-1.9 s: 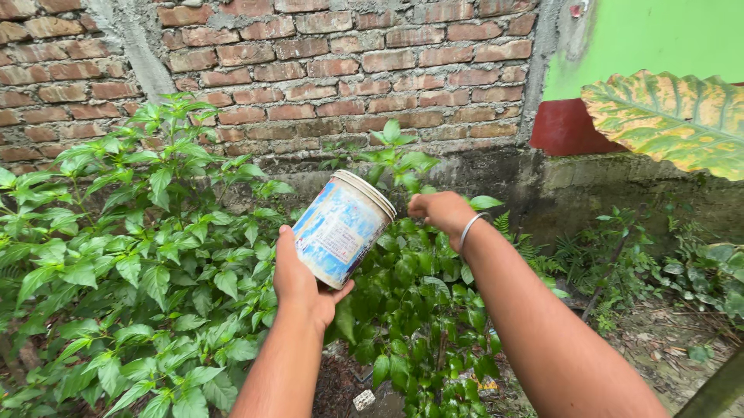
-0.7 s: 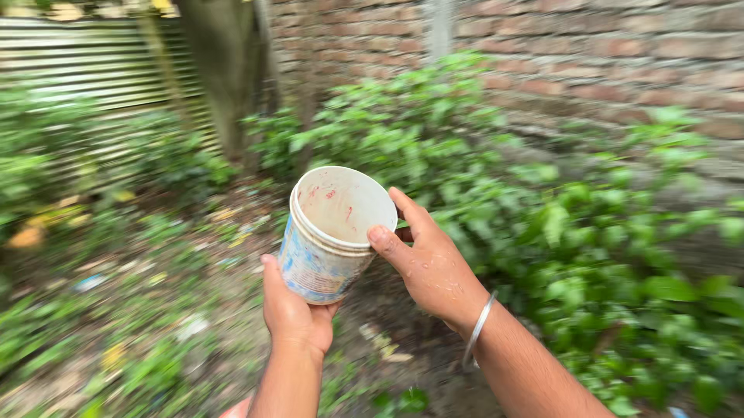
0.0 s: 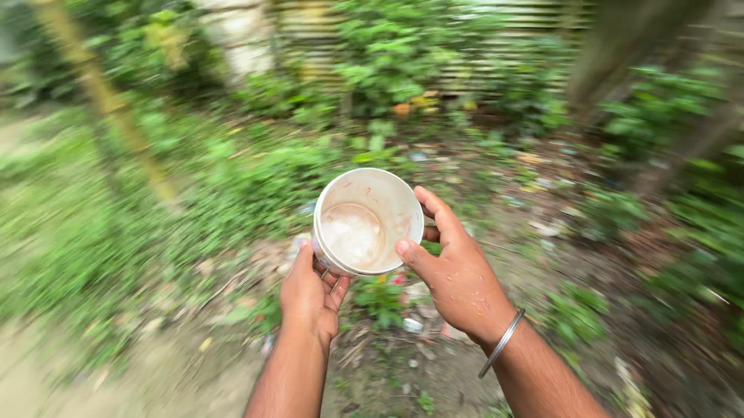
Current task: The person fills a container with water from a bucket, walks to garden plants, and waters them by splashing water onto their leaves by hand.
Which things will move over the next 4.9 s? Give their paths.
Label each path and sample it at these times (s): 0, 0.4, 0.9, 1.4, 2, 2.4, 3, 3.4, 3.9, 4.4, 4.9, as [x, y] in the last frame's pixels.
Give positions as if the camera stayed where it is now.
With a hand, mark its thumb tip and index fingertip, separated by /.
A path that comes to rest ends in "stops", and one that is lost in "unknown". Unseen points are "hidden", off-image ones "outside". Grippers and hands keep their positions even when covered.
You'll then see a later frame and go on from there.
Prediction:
white plastic container with worn blue label: [366, 224] [170, 254] outside outside outside outside outside outside outside outside outside
left hand: [304, 245]/[321, 248] [124, 314]/[147, 304] outside outside outside outside outside outside outside outside outside
right hand: [397, 246]/[416, 191] [201, 269]/[204, 206] outside outside outside outside outside outside outside outside outside

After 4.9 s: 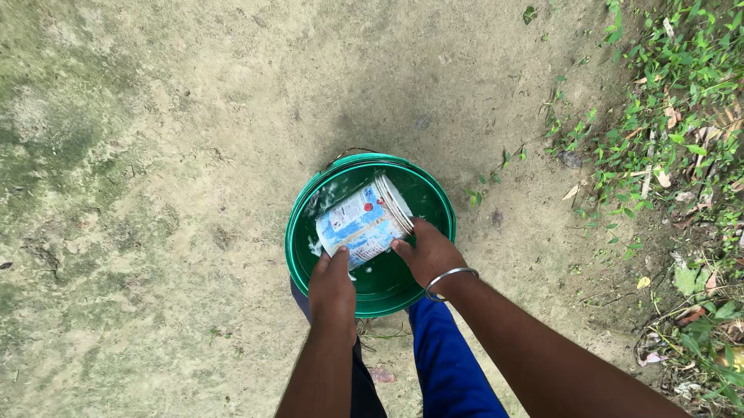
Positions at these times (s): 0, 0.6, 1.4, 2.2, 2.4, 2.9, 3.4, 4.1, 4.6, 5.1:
white plastic container with worn blue label: [364, 223] [379, 235] hidden hidden hidden hidden hidden hidden outside outside
left hand: [341, 250]/[345, 244] [339, 258]/[349, 260] unknown
right hand: [393, 243]/[403, 226] [394, 272]/[391, 260] unknown

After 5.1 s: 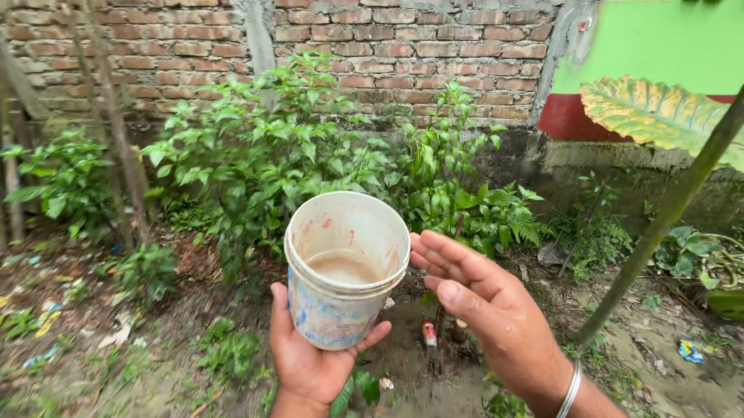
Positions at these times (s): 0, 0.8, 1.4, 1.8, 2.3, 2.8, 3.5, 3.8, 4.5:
white plastic container with worn blue label: [343, 269] [401, 154] [458, 126] [499, 109] [513, 114] [533, 128] [516, 153] [514, 155] [509, 148]
left hand: [272, 289]/[329, 261] [368, 158]/[395, 153] [430, 124]/[452, 123] [472, 107]/[494, 108] [490, 111]/[507, 114] [512, 120]/[523, 125] [501, 143]/[495, 151] [502, 147]/[495, 154] [497, 140]/[492, 148]
right hand: [447, 284]/[427, 234] [455, 139]/[448, 126] [499, 110]/[497, 104] [530, 95]/[533, 90] [546, 99]/[545, 97] [568, 102]/[559, 104] [534, 156]/[530, 157] [524, 169]/[522, 168] [526, 145]/[522, 146]

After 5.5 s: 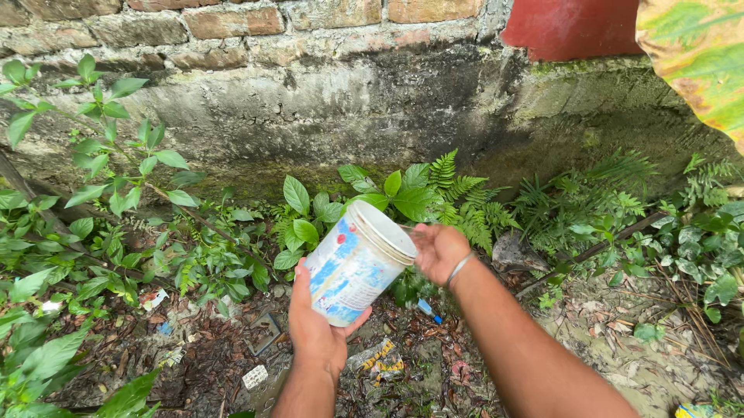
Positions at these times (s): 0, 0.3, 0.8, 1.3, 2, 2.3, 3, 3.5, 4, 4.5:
white plastic container with worn blue label: [357, 262] [338, 269] [345, 276] [371, 273] [342, 267] [353, 269] [363, 262] [346, 269] [376, 262] [476, 256]
left hand: [297, 266]/[314, 256] [277, 280]/[306, 264] [278, 281]/[299, 266] [310, 271]/[306, 256] [275, 279]/[308, 268] [289, 274]/[302, 263] [299, 267]/[331, 259] [280, 278]/[321, 266] [302, 255]/[349, 252] [403, 219]/[445, 228]
right hand: [426, 230]/[418, 227] [427, 205]/[419, 205] [431, 207]/[420, 209] [430, 236]/[416, 233] [420, 193]/[412, 195] [429, 203]/[419, 204] [429, 226]/[416, 221] [402, 224]/[388, 229] [446, 231]/[430, 229] [553, 239]/[531, 239]

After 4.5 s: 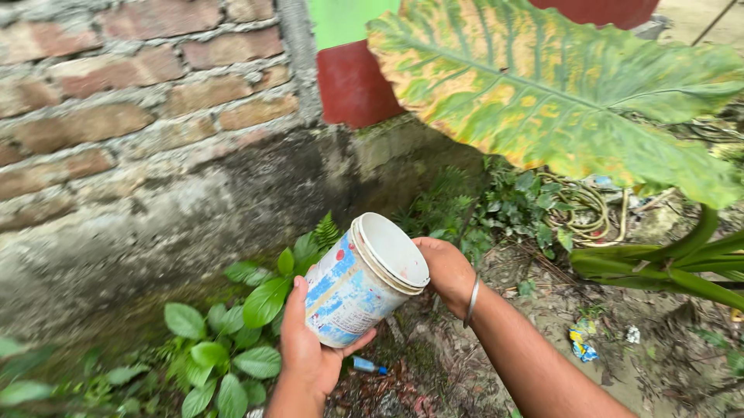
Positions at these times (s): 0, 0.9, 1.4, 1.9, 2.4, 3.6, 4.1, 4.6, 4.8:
white plastic container with worn blue label: [363, 281] [449, 164] [428, 165] [438, 163] [440, 160] [424, 173] [448, 152] [464, 171] [467, 176]
left hand: [295, 279]/[333, 273] [417, 142]/[415, 153] [397, 147]/[404, 161] [404, 146]/[416, 162] [408, 139]/[419, 160] [394, 154]/[404, 169] [414, 135]/[427, 150] [435, 148]/[440, 168] [444, 148]/[428, 160]
right hand: [408, 245]/[396, 252] [480, 175]/[464, 171] [488, 153]/[487, 162] [521, 164]/[514, 140] [550, 95]/[546, 73] [504, 197]/[499, 186] [524, 129]/[520, 127] [500, 175]/[488, 174] [486, 190]/[474, 188]

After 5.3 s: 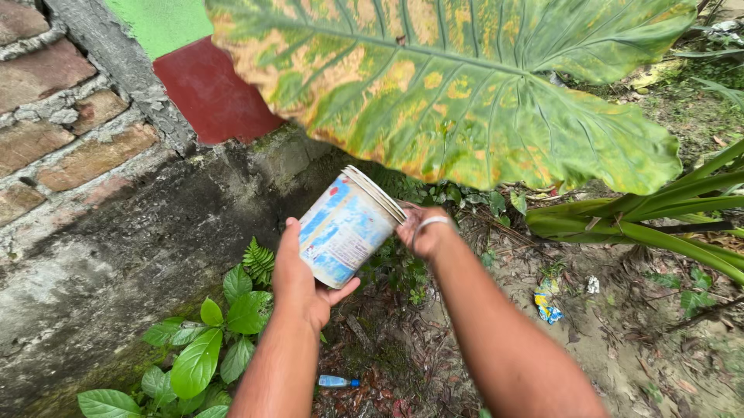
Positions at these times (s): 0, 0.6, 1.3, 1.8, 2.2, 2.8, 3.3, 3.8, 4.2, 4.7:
white plastic container with worn blue label: [346, 226] [335, 246] [366, 257] [325, 240] [311, 262] [310, 269] [329, 268] [321, 266] [317, 271] [345, 234]
left hand: [291, 221]/[320, 226] [278, 244]/[311, 245] [328, 236]/[313, 232] [270, 236]/[306, 222] [254, 260]/[288, 251] [262, 265]/[294, 255] [281, 261]/[323, 254] [273, 260]/[316, 252] [268, 260]/[308, 248] [320, 221]/[291, 196]
right hand: [414, 207]/[401, 200] [416, 178]/[407, 188] [406, 231]/[385, 233] [428, 220]/[414, 217] [440, 212]/[437, 217] [444, 218]/[471, 207] [506, 236]/[523, 242] [415, 215]/[417, 203] [397, 227]/[399, 216] [404, 209]/[388, 210]

